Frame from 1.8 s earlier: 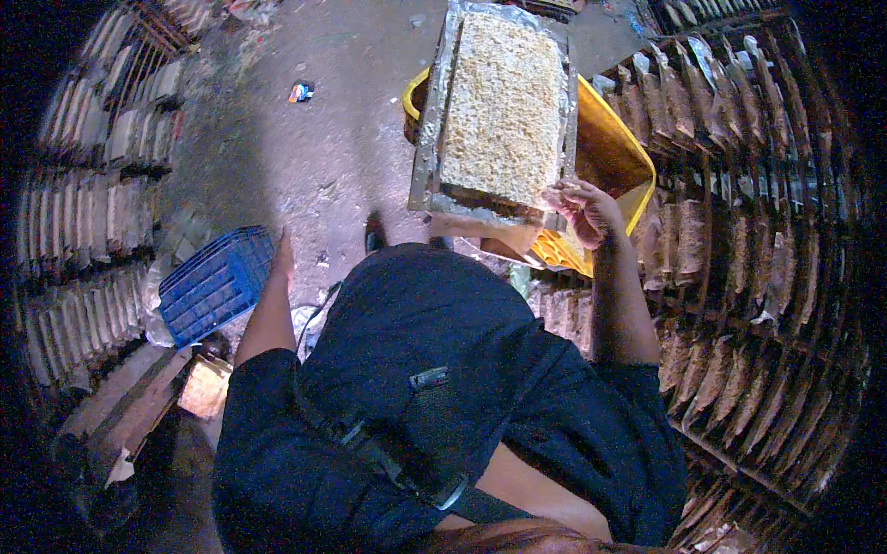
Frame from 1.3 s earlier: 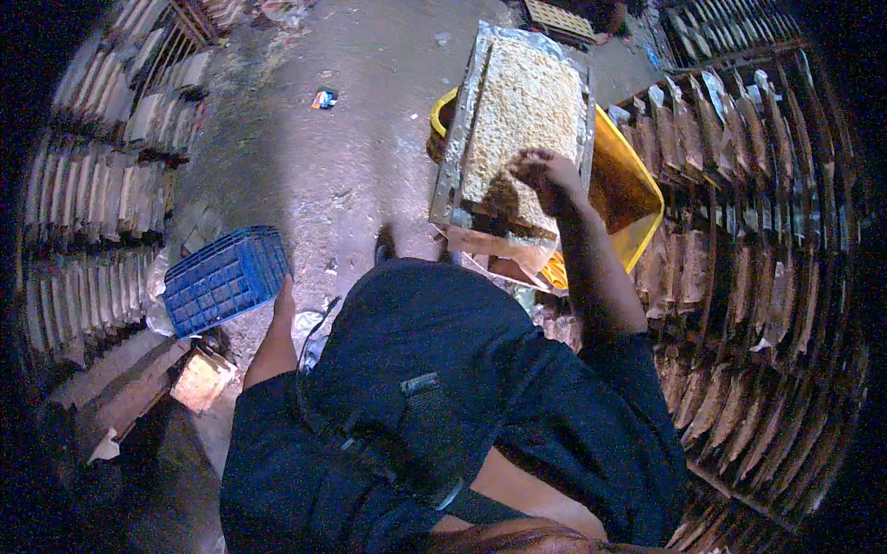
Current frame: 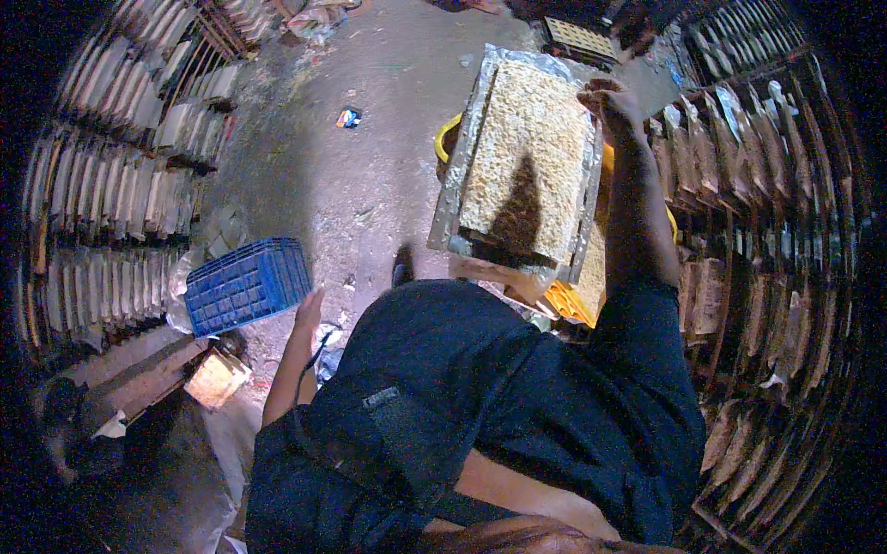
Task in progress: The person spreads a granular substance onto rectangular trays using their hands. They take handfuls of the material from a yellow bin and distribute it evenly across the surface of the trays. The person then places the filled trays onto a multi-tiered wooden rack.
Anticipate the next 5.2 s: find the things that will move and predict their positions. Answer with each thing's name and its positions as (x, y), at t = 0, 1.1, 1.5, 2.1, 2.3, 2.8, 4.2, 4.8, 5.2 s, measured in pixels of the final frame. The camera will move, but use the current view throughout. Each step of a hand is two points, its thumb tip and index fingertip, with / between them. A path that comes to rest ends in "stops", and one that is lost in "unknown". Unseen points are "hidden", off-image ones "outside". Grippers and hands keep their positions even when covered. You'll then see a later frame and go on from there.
wooden tray with plastic sheet and grain-covered slab: (527, 159) (529, 160) (530, 158) (704, 259) (774, 336) (821, 403) (838, 340) (841, 343) (841, 367)
left hand: (319, 290)/(314, 291) (451, 200)/(456, 207) (456, 166)/(439, 196) (573, 177)/(558, 199) (703, 209)/(671, 205) (850, 287)/(816, 247) (854, 244)/(853, 247) (863, 258)/(848, 262) (837, 270)/(832, 272)
right hand: (583, 94)/(584, 86) (594, 185)/(606, 181) (582, 219)/(565, 230) (636, 417)/(681, 369) (675, 495)/(731, 444) (741, 515)/(778, 484) (808, 421)/(814, 412) (816, 432)/(820, 425) (827, 447)/(829, 437)

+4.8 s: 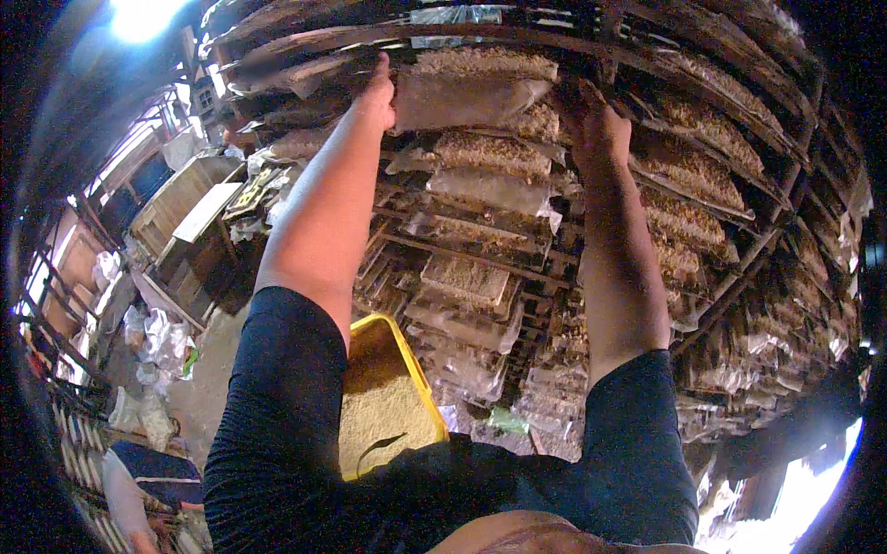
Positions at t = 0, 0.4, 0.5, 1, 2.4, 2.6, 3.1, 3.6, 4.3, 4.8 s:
slatted wooden tray with plastic sheet and white slab: (457, 21) (457, 21) (457, 21) hidden outside (211, 206) (256, 424) (272, 446) (275, 450) (270, 444)
left hand: (386, 55)/(404, 76) (350, 115)/(367, 118) (332, 182)/(357, 179) (242, 407)/(261, 387) (108, 343)/(161, 317) (56, 312)/(88, 266) (188, 464)/(217, 461) (240, 494)/(255, 492) (246, 496)/(245, 499) (248, 494)/(244, 488)
right hand: (584, 85)/(579, 82) (582, 53)/(576, 56) (595, 2)/(576, 6) outside (741, 163)/(727, 134) (682, 317)/(673, 284) (384, 452)/(366, 428) (374, 447)/(352, 429) (295, 394)/(300, 387) (344, 413)/(344, 394)

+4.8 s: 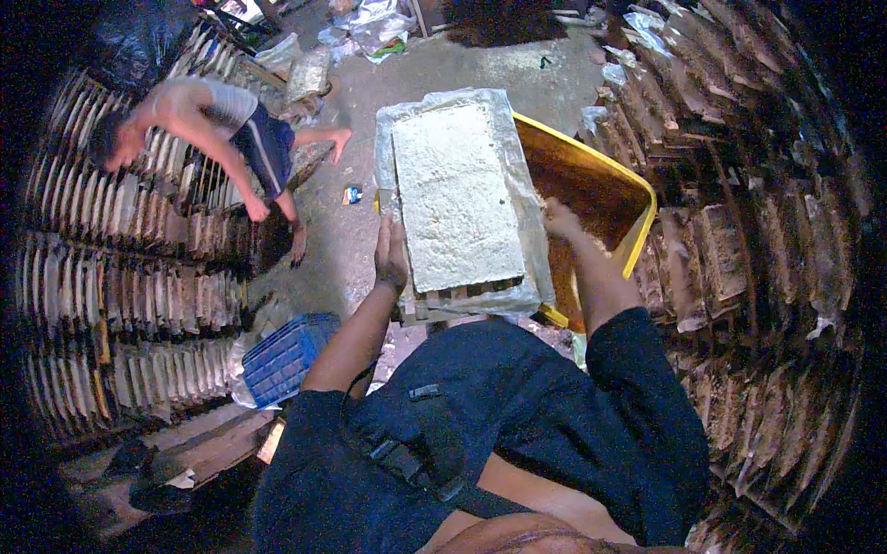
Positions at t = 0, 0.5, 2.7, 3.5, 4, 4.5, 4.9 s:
left hand: (398, 228)/(396, 216) (412, 231)/(410, 214) (395, 290)/(376, 266) (344, 311)/(333, 305) (385, 199)/(406, 185) (394, 184)/(415, 172) (403, 180)/(419, 169)
right hand: (535, 220)/(548, 205) (558, 266)/(558, 262) (526, 129)/(515, 116) (598, 238)/(592, 235) (518, 149)/(514, 144) (480, 111)/(471, 112) (455, 123)/(448, 118)

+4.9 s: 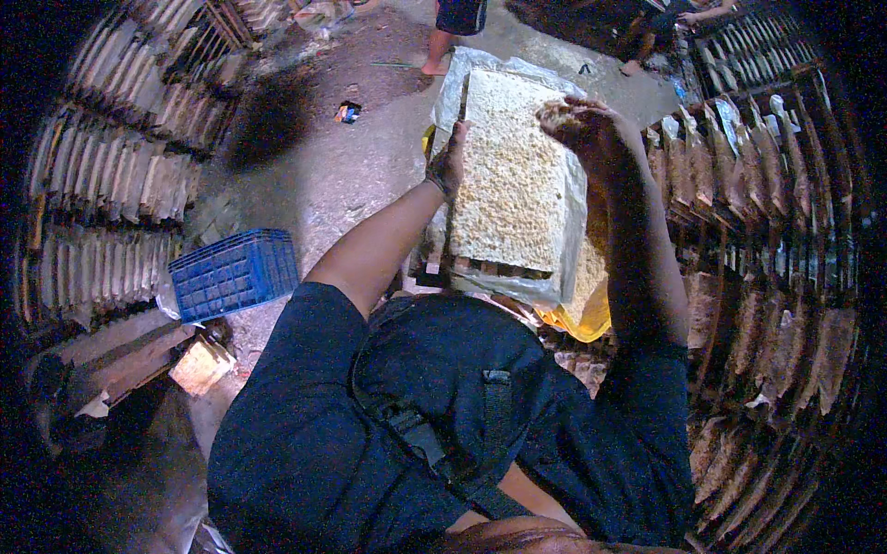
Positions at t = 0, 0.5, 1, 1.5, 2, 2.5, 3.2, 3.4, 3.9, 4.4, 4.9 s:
left hand: (453, 125)/(465, 120) (412, 138)/(435, 130) (287, 287)/(294, 286) (324, 278)/(324, 275) (329, 331)/(324, 331) (314, 338)/(316, 337) (317, 372)/(321, 373) (318, 371)/(322, 373) (315, 359)/(318, 364) (315, 368)/(307, 358) (301, 305)/(308, 312)
right hand: (572, 109)/(559, 98) (613, 68)/(594, 61) (611, 190)/(608, 191) (550, 288)/(552, 283) (611, 229)/(606, 226) (580, 100)/(575, 101) (509, 57)/(510, 68) (514, 61)/(516, 66) (526, 77)/(533, 86) (501, 108)/(494, 99) (504, 201)/(496, 192)

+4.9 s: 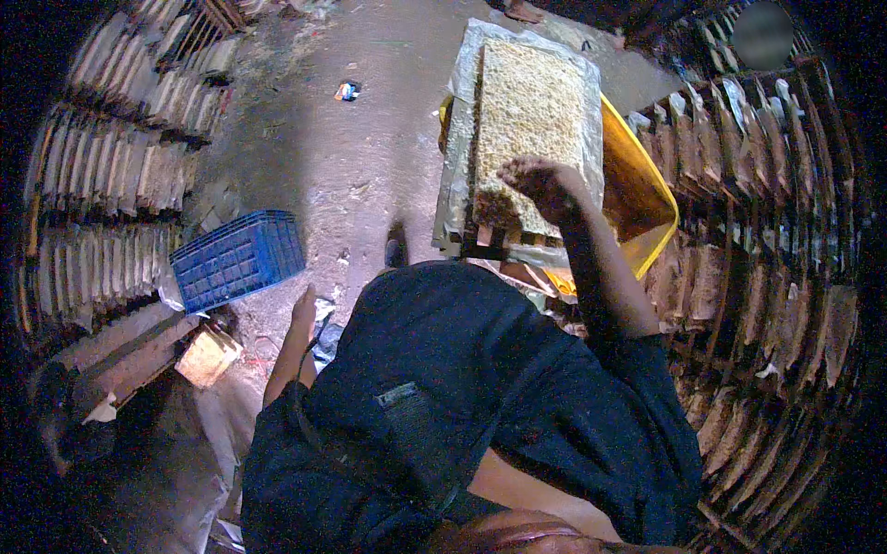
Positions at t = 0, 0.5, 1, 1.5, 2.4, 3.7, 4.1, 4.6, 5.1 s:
slatted wooden tray with plastic sheet and white slab: (529, 136) (529, 136) (529, 136) (529, 136) (529, 136) (529, 136) (529, 136) (529, 136) (508, 138)
left hand: (310, 286)/(317, 293) (321, 263)/(317, 267) (318, 268)/(317, 274) (313, 273)/(312, 277) (312, 285)/(314, 287) (323, 268)/(319, 271) (314, 274)/(309, 279) (355, 218)/(360, 218) (431, 173)/(442, 183)
right hand: (524, 171)/(516, 162) (571, 230)/(568, 224) (604, 182)/(599, 177) (560, 82)/(556, 69) (576, 53)/(573, 49) (593, 204)/(592, 199) (651, 82)/(650, 68) (623, 171)/(616, 160) (560, 206)/(562, 212)

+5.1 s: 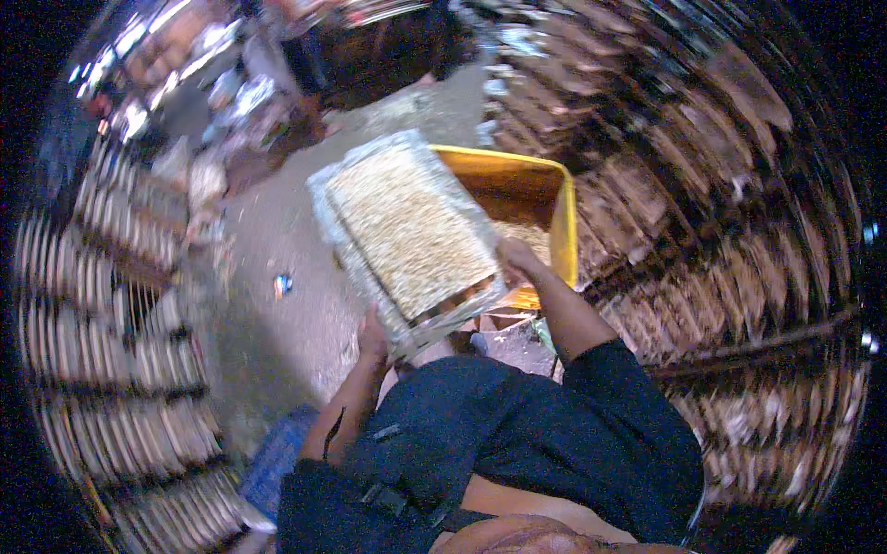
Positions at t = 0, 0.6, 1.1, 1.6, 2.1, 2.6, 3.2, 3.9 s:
slatted wooden tray with plastic sheet and white slab: (410, 235) (450, 215) (552, 220) (594, 242) (731, 162) (795, 105) (794, 70) (786, 47)
left hand: (372, 304)/(389, 304) (366, 287)/(375, 287) (418, 241)/(423, 255) (443, 237)/(444, 245) (512, 42)/(550, 76) outside/(696, 12) unknown
right hand: (494, 250)/(500, 252) (523, 266)/(522, 275) (583, 352)/(597, 321) (595, 431)/(639, 359) (744, 423)/(785, 322) (857, 307)/(855, 234) unknown

